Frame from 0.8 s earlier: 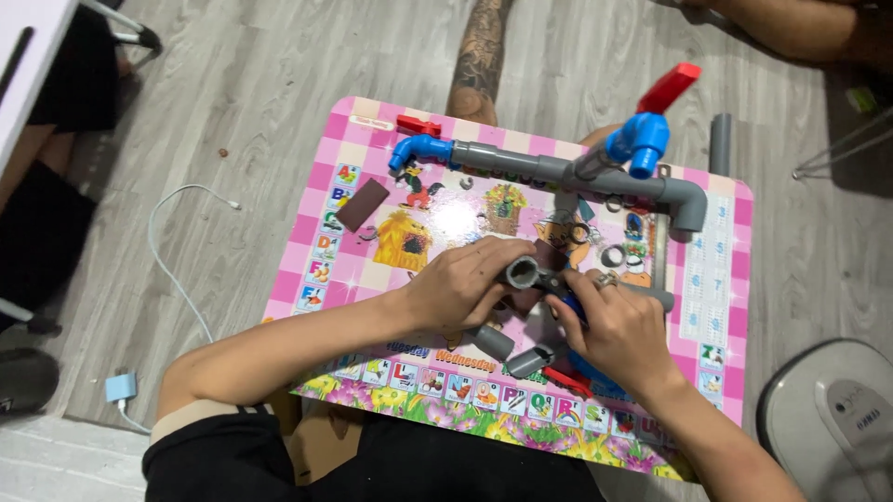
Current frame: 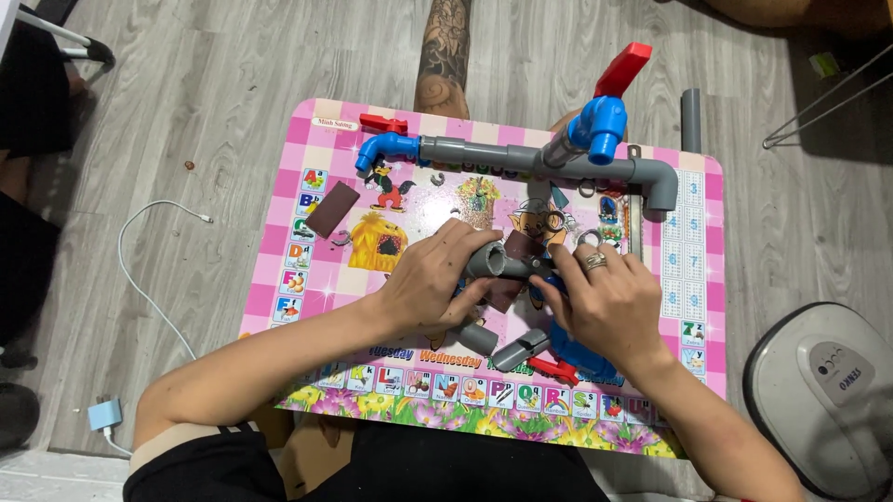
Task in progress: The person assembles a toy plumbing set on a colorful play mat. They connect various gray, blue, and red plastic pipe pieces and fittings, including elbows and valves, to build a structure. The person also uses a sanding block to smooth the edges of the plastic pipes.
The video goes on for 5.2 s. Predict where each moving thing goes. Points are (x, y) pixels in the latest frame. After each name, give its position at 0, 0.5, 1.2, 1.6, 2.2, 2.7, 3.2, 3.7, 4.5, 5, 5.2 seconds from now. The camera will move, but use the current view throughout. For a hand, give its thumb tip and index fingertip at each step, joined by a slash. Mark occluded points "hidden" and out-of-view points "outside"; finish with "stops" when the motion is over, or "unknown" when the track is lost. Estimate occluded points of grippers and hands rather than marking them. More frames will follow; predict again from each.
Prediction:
short gray pipe piece: (488, 261) (493, 265) (502, 274) (493, 277) (498, 274) (492, 266) (491, 254) (484, 256) (493, 264) (491, 261) (489, 257)
blue-handled pliers: (547, 276) (544, 283) (548, 282) (544, 280) (545, 274) (544, 273) (541, 268) (543, 272) (546, 276) (544, 276) (564, 268)
left hand: (497, 281)/(503, 229) (491, 273)/(510, 232) (491, 290)/(507, 252) (478, 292)/(494, 255) (485, 289)/(499, 255) (488, 284)/(492, 234) (487, 266)/(503, 215) (485, 268)/(496, 222) (487, 275)/(498, 239) (485, 273)/(503, 233) (485, 269)/(500, 227)
right hand: (537, 276)/(556, 245) (527, 282)/(534, 258) (539, 283)/(547, 256) (538, 277)/(550, 254) (542, 274)/(554, 251) (537, 273)/(549, 249) (529, 272)/(540, 246) (522, 274)/(531, 234) (527, 273)/(532, 254) (528, 278)/(540, 253) (545, 265)/(560, 240)

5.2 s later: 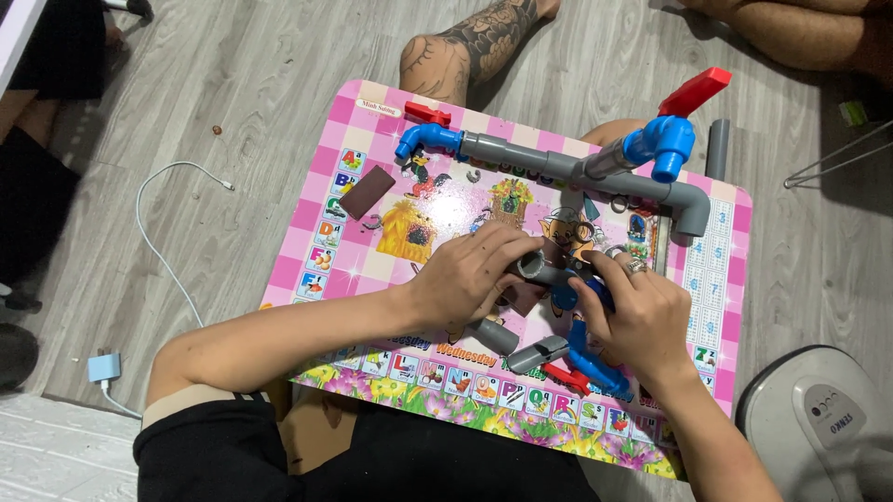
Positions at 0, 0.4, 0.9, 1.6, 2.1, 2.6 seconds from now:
short gray pipe piece: (529, 265) (507, 253) (507, 253) (503, 250) (498, 239) (505, 240)
blue-handled pliers: (594, 284) (595, 274) (567, 297) (588, 294) (597, 283) (594, 280)
left hand: (523, 276)/(543, 236) (518, 293)/(549, 245) (517, 292)/(532, 273) (511, 291)/(519, 277) (487, 271)/(511, 265) (515, 286)/(544, 255)
right hand: (577, 280)/(593, 256) (579, 272)/(590, 245) (555, 301)/(561, 272) (568, 302)/(575, 272) (580, 283)/(587, 256) (584, 285)/(589, 246)

